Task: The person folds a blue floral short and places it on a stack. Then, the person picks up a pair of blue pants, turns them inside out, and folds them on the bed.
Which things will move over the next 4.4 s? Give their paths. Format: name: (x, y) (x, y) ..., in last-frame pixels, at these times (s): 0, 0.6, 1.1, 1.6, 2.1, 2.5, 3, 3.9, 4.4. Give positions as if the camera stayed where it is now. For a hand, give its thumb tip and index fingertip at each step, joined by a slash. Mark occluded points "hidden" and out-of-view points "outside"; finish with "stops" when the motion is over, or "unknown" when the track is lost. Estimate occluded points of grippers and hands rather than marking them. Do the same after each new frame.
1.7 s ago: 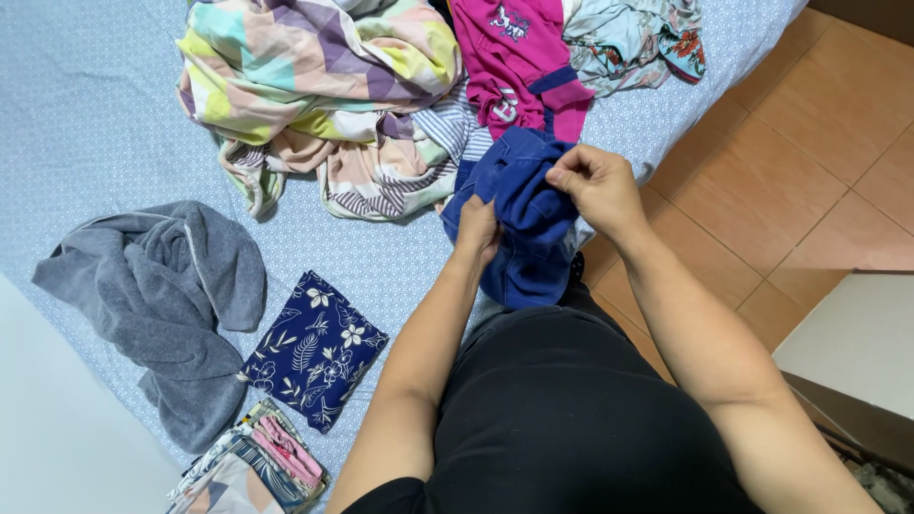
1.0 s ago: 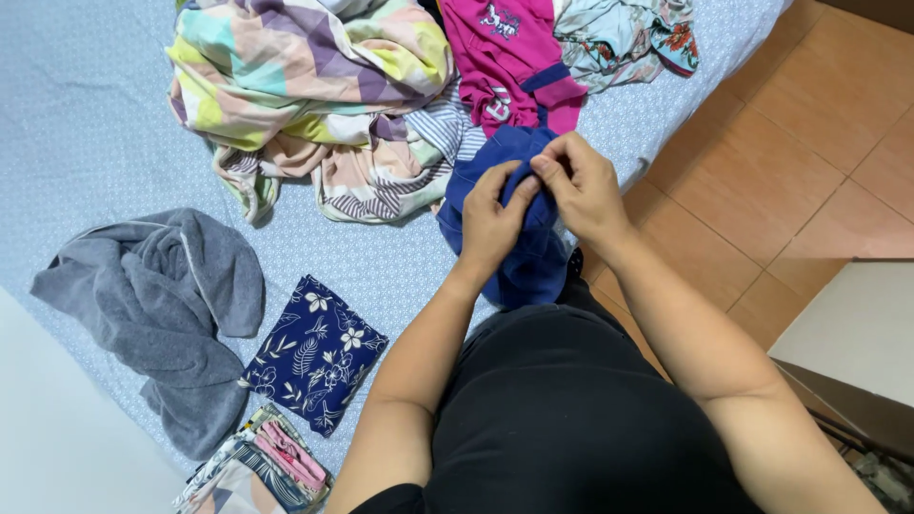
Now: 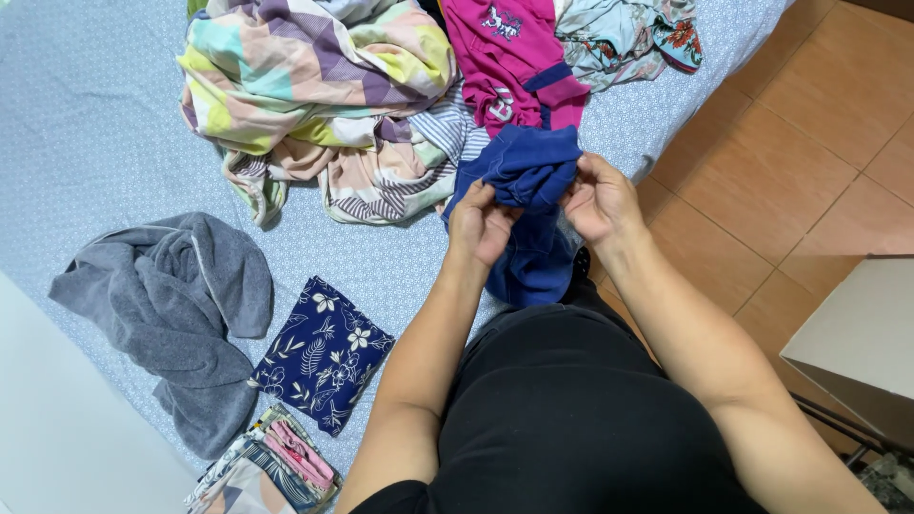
blue pants: (528, 214) (535, 219) (528, 212) (531, 219) (532, 225) (522, 224) (520, 231) (520, 231) (528, 223)
left hand: (490, 183)/(498, 168) (537, 186)/(515, 164) (507, 163)/(534, 162) (515, 173)/(488, 154) (521, 179)/(509, 177) (481, 161)/(481, 169) (504, 159)/(498, 151) (520, 176)/(513, 168) (518, 178)/(503, 177)
right hand: (580, 160)/(578, 154) (579, 135)/(592, 146) (568, 145)/(578, 152) (558, 162)/(568, 166) (559, 188)/(559, 164) (566, 195)/(569, 193) (540, 203)/(524, 184) (537, 230)/(535, 216) (573, 180)/(587, 183)

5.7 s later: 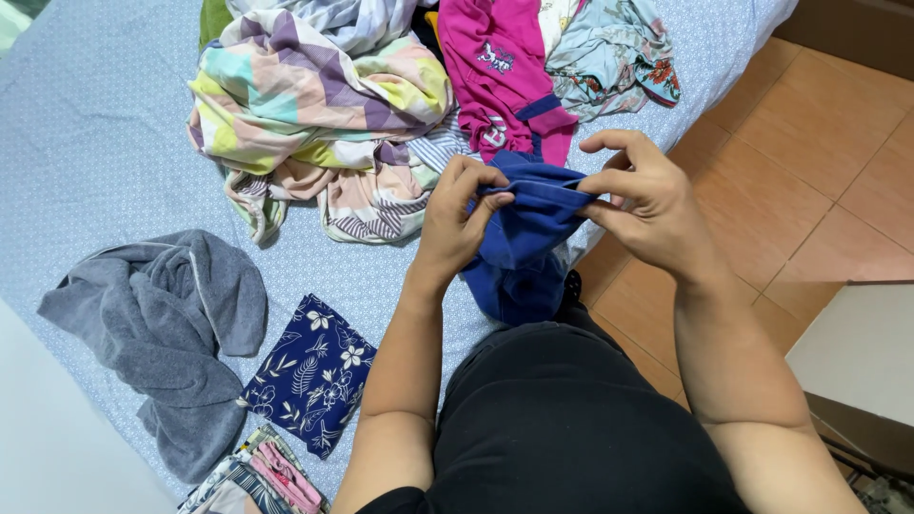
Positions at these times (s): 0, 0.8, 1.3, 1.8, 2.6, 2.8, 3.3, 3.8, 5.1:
blue pants: (526, 236) (562, 202) (581, 157) outside outside (538, 9) (564, 21) (555, 35) (560, 40)
left hand: (507, 194)/(500, 183) (553, 226)/(547, 208) (501, 202)/(486, 200) outside (544, 102)/(494, 84) (499, 106)/(489, 98) (514, 88)/(490, 82) (571, 111)/(560, 117) (582, 132)/(575, 112)
right hand: (584, 216)/(578, 195) (698, 105)/(711, 88) outside outside (567, 94)/(561, 91) (588, 93)/(584, 79) (620, 51)/(612, 42) (599, 67)/(594, 77) (601, 120)/(599, 118)

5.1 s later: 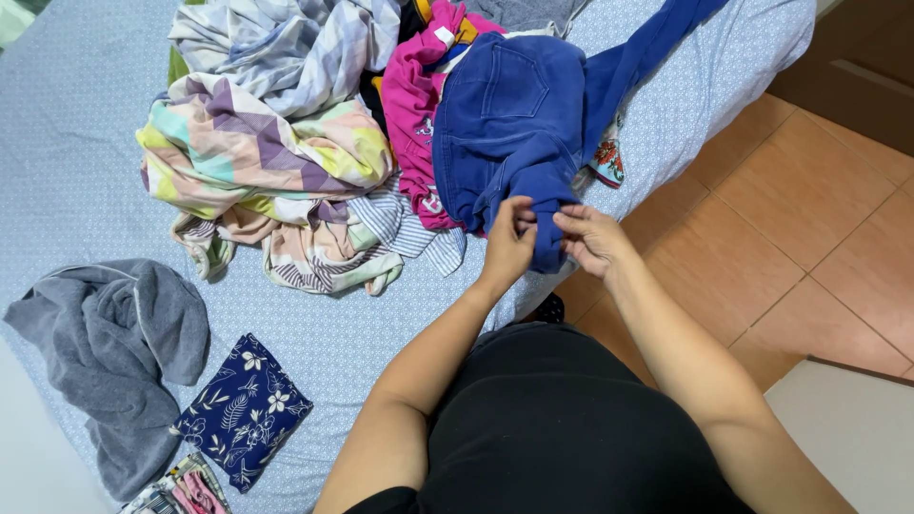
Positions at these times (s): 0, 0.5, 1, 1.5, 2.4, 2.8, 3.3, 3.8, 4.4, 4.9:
left hand: (538, 226)/(533, 206) (514, 218)/(513, 216) (506, 171)/(502, 170) (560, 222)/(553, 198) (528, 191)/(533, 195) (526, 190)/(538, 210) (561, 222)/(553, 216) (547, 233)/(537, 225) (532, 212)/(527, 218) (522, 201)/(513, 204)
right hand: (559, 215)/(559, 209) (574, 204)/(581, 200) (572, 206)/(574, 198) (580, 183)/(579, 185) (551, 227)/(583, 194) (600, 182)/(583, 183) (592, 173)/(578, 180) (573, 182)/(566, 192) (566, 222)/(575, 205) (583, 181)/(575, 167)

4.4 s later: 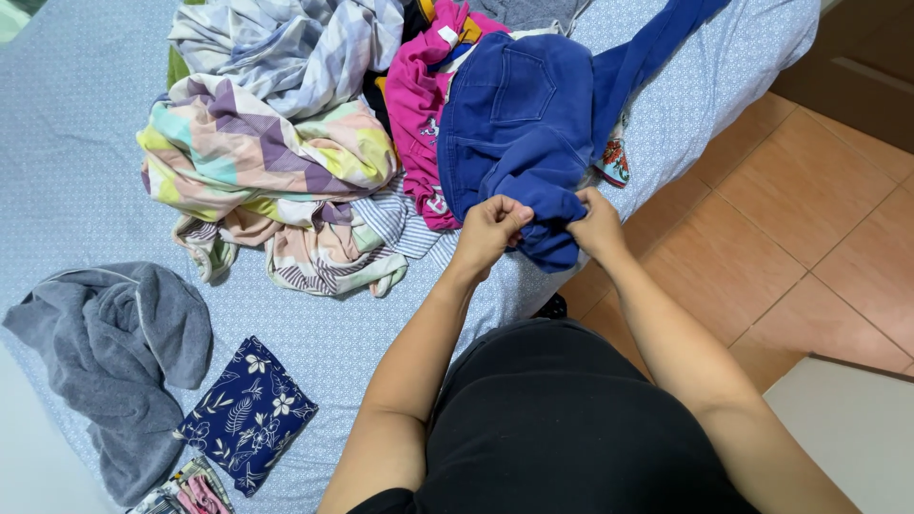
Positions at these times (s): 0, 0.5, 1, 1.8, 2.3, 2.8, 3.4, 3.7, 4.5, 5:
left hand: (528, 208)/(523, 215) (518, 198)/(509, 201) (542, 236)/(537, 230) (509, 201)/(505, 201) (499, 198)/(495, 202) (475, 183)/(467, 171) (528, 224)/(523, 211) (522, 217)/(515, 213) (514, 204)/(512, 204) (492, 178)/(498, 174)
right hand: (562, 219)/(571, 201) (578, 176)/(570, 162) (552, 194)/(547, 191) (548, 210)/(547, 186) (563, 197)/(560, 163) (580, 177)/(561, 187) (553, 196)/(551, 209) (552, 196)/(550, 208) (575, 187)/(572, 177) (537, 201)/(541, 197)

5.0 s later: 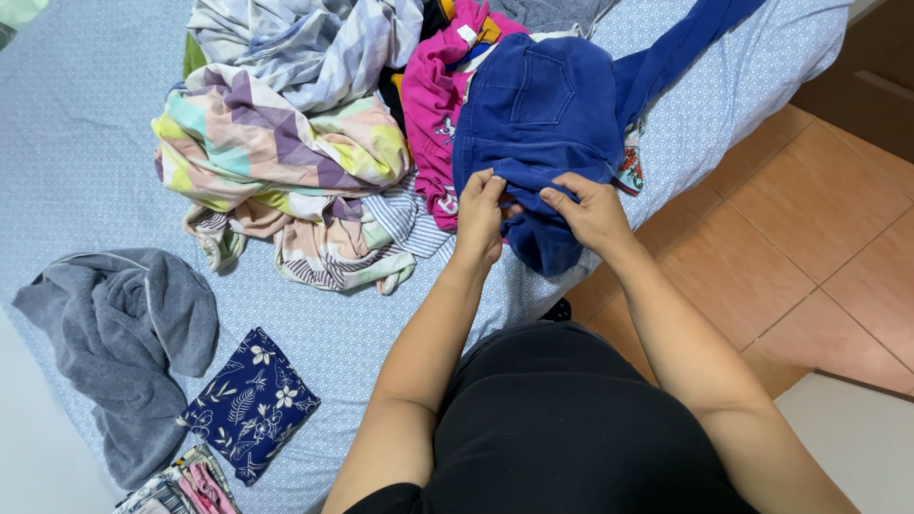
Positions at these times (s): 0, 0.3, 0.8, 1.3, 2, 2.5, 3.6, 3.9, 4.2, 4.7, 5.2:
left hand: (499, 174)/(505, 170) (528, 184)/(526, 179) (538, 213)/(533, 196) (562, 206)/(548, 198) (476, 171)/(479, 162) (501, 176)/(510, 177) (549, 197)/(520, 165) (595, 233)/(554, 181) (527, 189)/(523, 182) (532, 203)/(540, 188) (537, 216)/(530, 211)
right hand: (543, 197)/(546, 194) (540, 200)/(548, 180) (604, 159)/(602, 160) (591, 160)/(587, 168) (598, 205)/(591, 193) (681, 149)/(670, 141) (591, 173)/(582, 172) (606, 171)/(602, 180) (578, 191)/(588, 200) (568, 200)/(562, 187) (585, 194)/(581, 186)

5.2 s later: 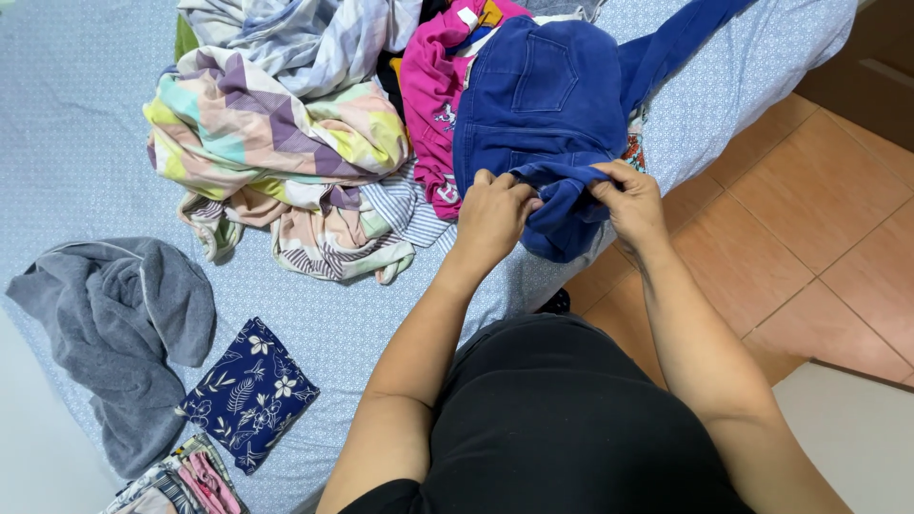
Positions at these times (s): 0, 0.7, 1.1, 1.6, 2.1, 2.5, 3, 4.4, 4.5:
blue pants: (544, 124) (545, 118) (542, 118) (543, 132) (554, 143) (602, 138) (721, 213) (830, 366) (812, 367)
left hand: (538, 203)/(531, 199) (583, 211)/(585, 196) (575, 182)/(575, 161) (471, 188)/(456, 188) (486, 191)/(472, 191) (647, 253)/(649, 246) (597, 171)/(609, 138) (729, 241)/(741, 234) (695, 262)/(713, 260)
right hand: (587, 181)/(583, 172) (604, 208)/(590, 173) (675, 190)/(678, 179) (621, 228)/(627, 214) (560, 274)/(563, 257) (630, 243)/(634, 227) (892, 312)/outside outside outside

